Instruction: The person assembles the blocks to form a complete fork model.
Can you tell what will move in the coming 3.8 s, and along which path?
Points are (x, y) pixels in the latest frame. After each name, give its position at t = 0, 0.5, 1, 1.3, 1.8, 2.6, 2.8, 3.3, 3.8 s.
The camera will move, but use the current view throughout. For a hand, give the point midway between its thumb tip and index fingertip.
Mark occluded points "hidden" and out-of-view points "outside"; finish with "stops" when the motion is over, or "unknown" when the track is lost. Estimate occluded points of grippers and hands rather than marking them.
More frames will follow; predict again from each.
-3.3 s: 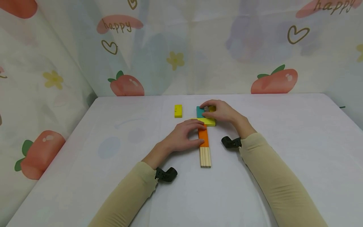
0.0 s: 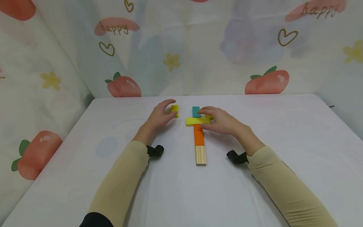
short yellow wooden block: (175, 112) (175, 112) (174, 111) (174, 111) (175, 111) (179, 110) (180, 111) (182, 111) (184, 112)
left hand: (183, 107) (182, 109) (181, 110) (181, 111) (182, 111) (186, 110) (187, 110) (188, 111) (191, 112)

